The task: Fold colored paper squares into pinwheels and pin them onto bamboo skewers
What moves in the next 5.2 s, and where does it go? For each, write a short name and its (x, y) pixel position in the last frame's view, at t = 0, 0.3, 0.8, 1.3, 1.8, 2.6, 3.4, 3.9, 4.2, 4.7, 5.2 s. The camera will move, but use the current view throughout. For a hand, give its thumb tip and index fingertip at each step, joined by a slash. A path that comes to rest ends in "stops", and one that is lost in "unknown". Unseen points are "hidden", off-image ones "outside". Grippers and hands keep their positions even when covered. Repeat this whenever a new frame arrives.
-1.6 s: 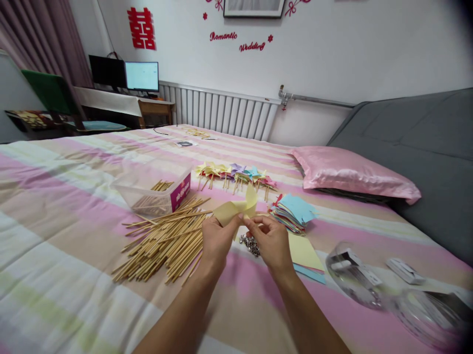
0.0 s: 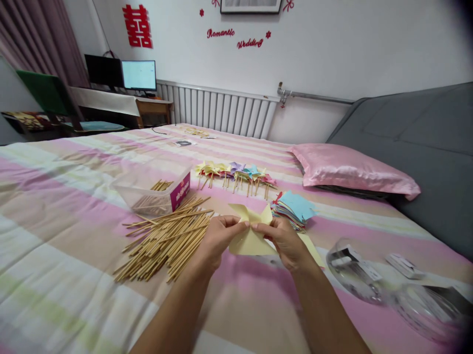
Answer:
yellow paper pinwheel: (250, 228) (250, 229) (249, 228) (248, 226) (249, 228) (251, 231) (234, 217) (235, 211) (239, 211) stops
left hand: (256, 223)/(250, 231) (256, 225)/(250, 231) (255, 223)/(251, 228) (251, 220)/(248, 224) (252, 224)/(248, 230) (255, 227)/(247, 229) (236, 214)/(233, 213) (239, 212)/(234, 218) (243, 212)/(239, 217) (246, 214)/(242, 217) (247, 216)/(244, 219)
right hand: (252, 224)/(251, 228) (250, 225)/(251, 228) (251, 220)/(247, 220) (257, 216)/(256, 203) (259, 224)/(261, 229) (256, 223)/(258, 224) (238, 237)/(234, 234) (245, 218)/(243, 223) stops

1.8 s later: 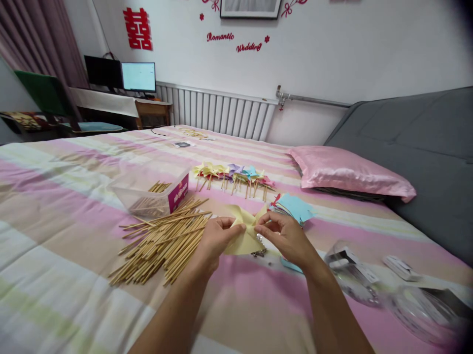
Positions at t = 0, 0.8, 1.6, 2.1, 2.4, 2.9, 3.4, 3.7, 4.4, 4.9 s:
yellow paper pinwheel: (247, 230) (249, 233) (232, 220) (233, 213) (237, 213) (239, 213) (239, 212) (233, 213) stops
left hand: (249, 226)/(246, 232) (253, 229)/(245, 231) (234, 216)/(231, 215) (237, 214)/(232, 220) (241, 215)/(237, 219) (244, 216)/(240, 219) (245, 218)/(241, 221) (236, 214)/(233, 218) stops
right hand: (256, 226)/(258, 231) (254, 225)/(256, 226) (235, 239)/(232, 237) (242, 220)/(241, 225) (247, 219)/(246, 226) (247, 218)/(247, 225) (244, 219)/(244, 226) (251, 223)/(253, 227) (260, 245)/(255, 239) (263, 247)/(255, 240)

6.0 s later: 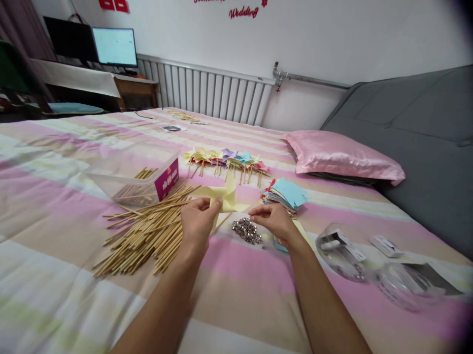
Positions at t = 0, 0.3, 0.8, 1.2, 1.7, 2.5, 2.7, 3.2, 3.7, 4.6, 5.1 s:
yellow paper pinwheel: (223, 198) (223, 198) (235, 201) (236, 203) (236, 202) (241, 201) (241, 200) (243, 201) (243, 203) (244, 205) (246, 208)
metal thumbtack: (249, 215) (255, 208) (243, 213) (238, 210) (238, 209) (242, 208) hidden hidden hidden hidden hidden
left hand: (224, 200)/(222, 204) (225, 200)/(223, 203) (237, 205)/(235, 210) (245, 204)/(240, 212) (246, 205)/(239, 214) (247, 206)/(244, 206) (248, 207)/(245, 205) (245, 207)/(243, 213) (245, 208)/(244, 206) (247, 213)/(247, 205) (247, 215)/(246, 212)
right hand: (250, 218)/(249, 215) (254, 209)/(255, 207) (246, 213)/(246, 213) (245, 211)/(239, 210) (244, 209)/(239, 207) (245, 207)/(248, 208) (244, 205)/(256, 194) (243, 209)/(238, 198) (244, 206)/(238, 199) (242, 209)/(238, 200) (240, 213)/(238, 207)

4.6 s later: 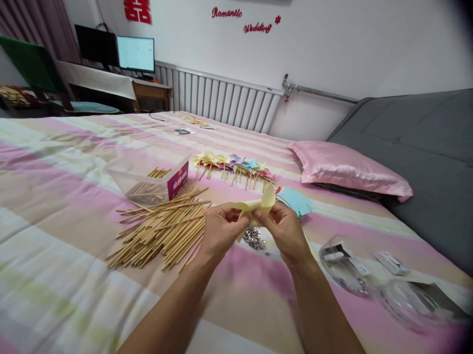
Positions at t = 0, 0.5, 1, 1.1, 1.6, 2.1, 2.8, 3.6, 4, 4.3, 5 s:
yellow paper pinwheel: (253, 208) (256, 211) (275, 201) (280, 200) (281, 201) (293, 223) (294, 221) (291, 220) (291, 219) (290, 219) (298, 187)
bamboo skewer: hidden hidden (230, 224) (233, 221) (232, 218) (263, 206) (270, 211) (269, 211) (270, 211) (273, 213) (271, 215)
left hand: (256, 216)/(256, 208) (257, 218)/(256, 215) (239, 207)/(238, 216) (235, 219)/(232, 224) (226, 224)/(226, 227) (252, 216)/(253, 219) (258, 220)/(260, 219) (257, 219)/(258, 217) (257, 219)/(258, 216) (259, 220)/(260, 217) (270, 227)/(271, 232)
right hand: (252, 211)/(248, 203) (249, 215)/(248, 210) (274, 200)/(273, 197) (279, 199)/(278, 196) (281, 201)/(278, 197) (299, 216)/(296, 215) (297, 215)/(296, 213) (289, 214)/(293, 213) (292, 212)/(293, 213) (298, 212)/(294, 212) (302, 189)/(304, 186)

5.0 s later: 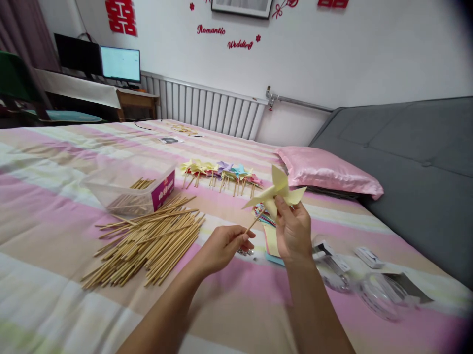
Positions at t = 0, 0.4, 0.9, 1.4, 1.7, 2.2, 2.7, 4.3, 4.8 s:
yellow paper pinwheel: (277, 194) (263, 186) (261, 183) (271, 194) (258, 183) (244, 177) (249, 180) (211, 157) (213, 162)
bamboo skewer: (254, 222) (249, 213) (246, 211) (251, 218) (244, 211) (234, 206) (239, 206) (212, 177) (212, 179)
metal thumbtack: hidden (263, 186) (261, 183) (270, 196) (257, 184) (244, 177) (249, 180) hidden hidden
left hand: (253, 233)/(256, 238) (246, 228)/(250, 236) (245, 226)/(248, 233) (246, 231)/(248, 241) (244, 225)/(245, 234) (236, 220)/(240, 227) (240, 222)/(243, 230) (203, 207)/(210, 214) (201, 207)/(209, 215)
right hand: (280, 195)/(282, 192) (308, 193)/(313, 177) (295, 198)/(275, 200) (295, 197)/(295, 179) (310, 196)/(301, 180) (272, 200)/(280, 181) (273, 200)/(265, 187) (212, 181)/(213, 184) unknown

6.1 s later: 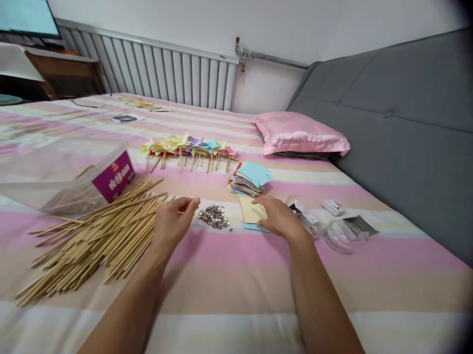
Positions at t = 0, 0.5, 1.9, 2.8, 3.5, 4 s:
yellow paper square: (253, 209) (254, 209) (229, 187) (205, 225) (208, 230) (209, 229)
left hand: (200, 199)/(200, 206) (207, 203)/(205, 209) (199, 196)/(224, 212) (207, 211)/(212, 212) (211, 210)/(217, 218) (210, 212)/(216, 219)
right hand: (261, 222)/(252, 203) (256, 226)/(249, 207) (240, 191)/(235, 183) (228, 228)/(217, 231) (219, 220)/(224, 233) (219, 219)/(223, 229)

